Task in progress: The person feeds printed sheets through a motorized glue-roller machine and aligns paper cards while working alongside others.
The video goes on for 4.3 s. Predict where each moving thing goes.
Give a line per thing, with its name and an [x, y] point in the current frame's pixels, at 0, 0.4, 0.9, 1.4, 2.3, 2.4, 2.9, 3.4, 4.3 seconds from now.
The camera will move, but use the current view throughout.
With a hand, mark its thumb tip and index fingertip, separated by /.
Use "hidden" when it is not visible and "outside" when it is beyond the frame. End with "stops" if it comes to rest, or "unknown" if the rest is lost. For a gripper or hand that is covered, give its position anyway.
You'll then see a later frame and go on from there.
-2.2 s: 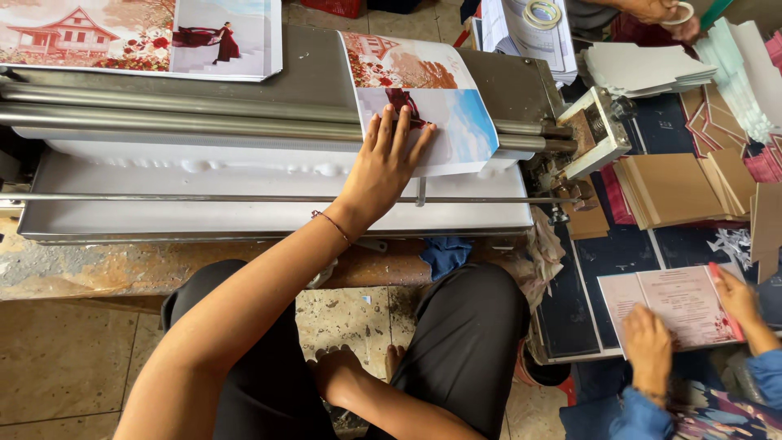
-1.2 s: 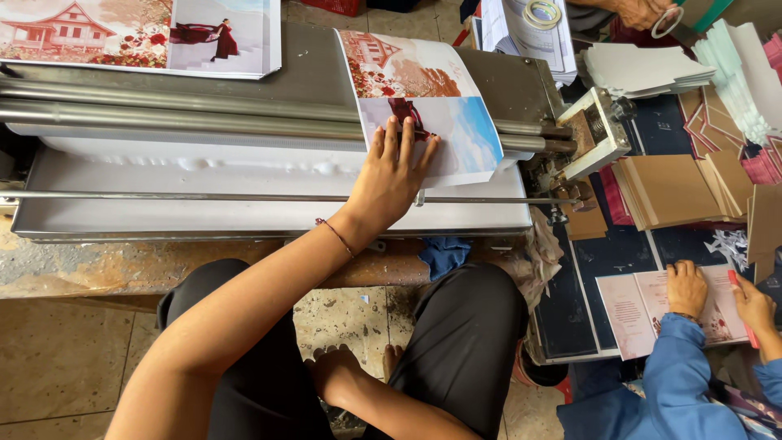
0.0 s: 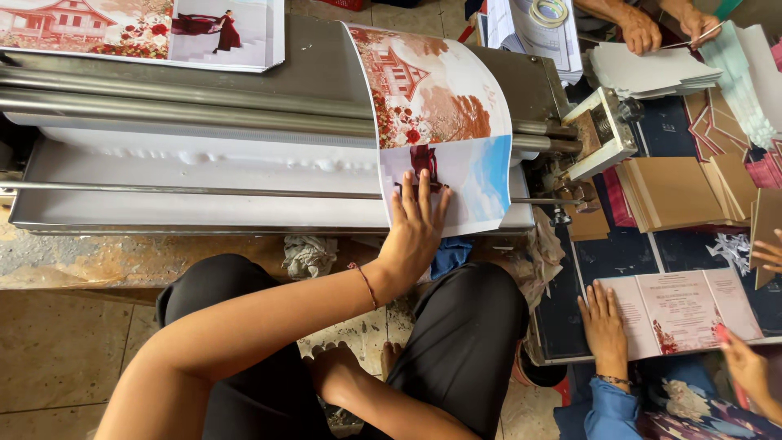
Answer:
printed sheet with red house and woman in red dress: [440, 130] [440, 128] [416, 88] [397, 78] [400, 80] [401, 81] [415, 86] [428, 90] [446, 102]
left hand: [433, 227]/[451, 194] [435, 227]/[454, 192] [413, 170]/[430, 134] [396, 156]/[409, 118] [400, 157]/[414, 117] [400, 157]/[414, 117] [408, 157]/[427, 119] [410, 163]/[436, 127] [418, 176]/[447, 141]

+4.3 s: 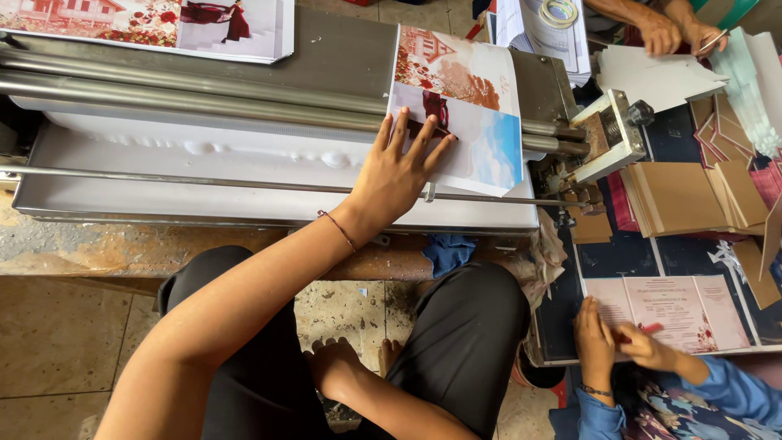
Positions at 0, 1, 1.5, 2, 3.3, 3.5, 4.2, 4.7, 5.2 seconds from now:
printed sheet with red house and woman in red dress: [457, 101] [476, 115] [478, 116] [457, 100] [414, 71] [412, 71] [424, 80] [439, 83] [447, 85]
left hand: [426, 175]/[457, 140] [434, 181]/[469, 156] [438, 179]/[471, 156] [427, 173]/[455, 140] [406, 154]/[424, 115] [405, 153]/[423, 114] [408, 155]/[432, 116] [421, 158]/[447, 120] [427, 160]/[453, 123]
right hand: [308, 368]/[311, 368] [305, 370]/[308, 367] [307, 371]/[308, 367] [311, 373]/[308, 367] [315, 374]/[309, 367] [317, 375]/[308, 367] [321, 377]/[308, 365] stops

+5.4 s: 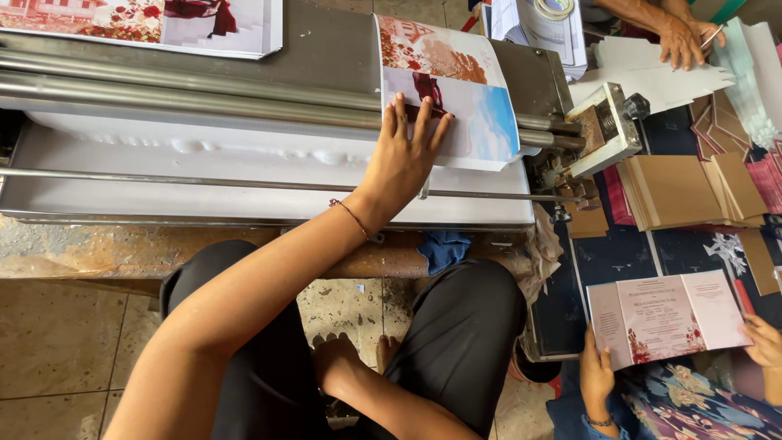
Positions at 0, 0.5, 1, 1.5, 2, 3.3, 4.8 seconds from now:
printed sheet with red house and woman in red dress: [446, 82] [448, 83] [449, 84] [449, 81] [447, 74] [421, 74] [397, 60]
left hand: [429, 156]/[455, 117] [424, 159]/[452, 121] [424, 160]/[451, 124] [424, 151]/[454, 118] [423, 148]/[448, 118] [395, 151]/[421, 118] [387, 143]/[406, 106]
right hand: [321, 377]/[304, 356] [319, 380]/[301, 350] [319, 384]/[299, 346] [318, 389]/[299, 339] [431, 388]/[426, 383] [454, 324]/[443, 307] [572, 328]/[570, 317]

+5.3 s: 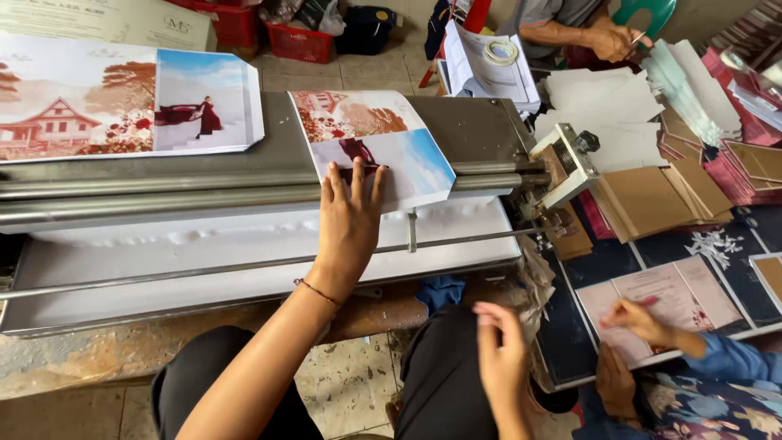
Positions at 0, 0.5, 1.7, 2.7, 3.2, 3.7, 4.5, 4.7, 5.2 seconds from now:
left hand: [369, 206]/[382, 171] [368, 212]/[383, 174] [368, 203]/[382, 171] [368, 211]/[379, 167] [369, 198]/[381, 166] [373, 203]/[381, 167] [400, 211]/[388, 163] [406, 210]/[386, 168] [407, 218]/[388, 166]
right hand: [485, 325]/[479, 314] [553, 371]/[541, 348] [601, 334]/[573, 318] [581, 332]/[586, 338] [580, 337]/[582, 337] [592, 316]/[602, 317] [621, 268]/[625, 251] [620, 267]/[622, 254] [317, 425]/[312, 415]

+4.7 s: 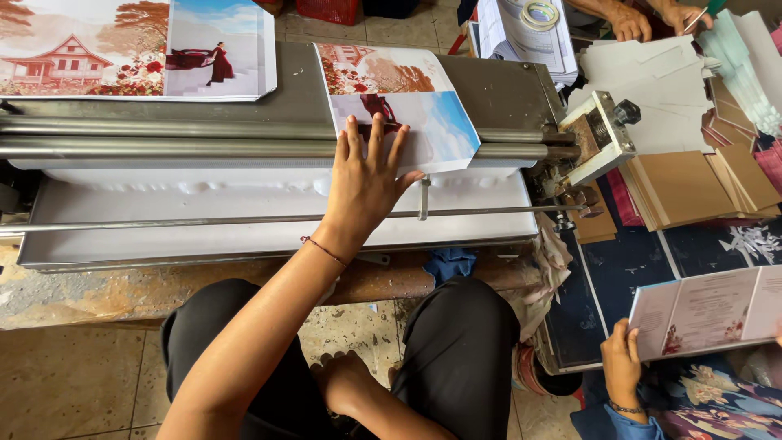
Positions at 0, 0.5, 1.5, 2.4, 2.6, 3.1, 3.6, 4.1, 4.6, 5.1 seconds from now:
right hand: [659, 254]/[662, 240] [319, 390]/[315, 380] [325, 391]/[319, 382] stops

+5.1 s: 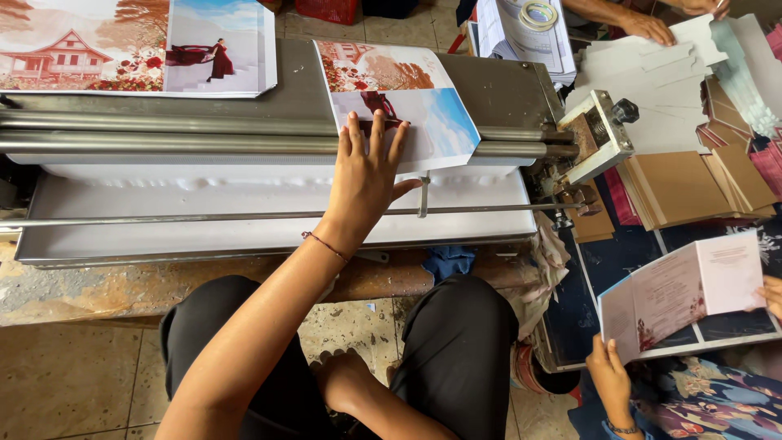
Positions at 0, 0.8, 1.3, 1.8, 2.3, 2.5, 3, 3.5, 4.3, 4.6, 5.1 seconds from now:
printed sheet with red house and woman in red dress: [392, 92] [394, 93] [392, 93] [393, 93] [393, 93] [393, 93] [394, 92] [394, 94] [415, 44] [415, 55] [413, 70]
left hand: [422, 189]/[406, 129] [422, 189]/[406, 129] [422, 188]/[406, 129] [421, 188]/[406, 129] [418, 186]/[406, 128] [418, 187]/[406, 128] [418, 186]/[406, 128] [418, 186]/[407, 128] [400, 79]/[407, 85] [451, 84]/[406, 87] [414, 98]/[402, 60]

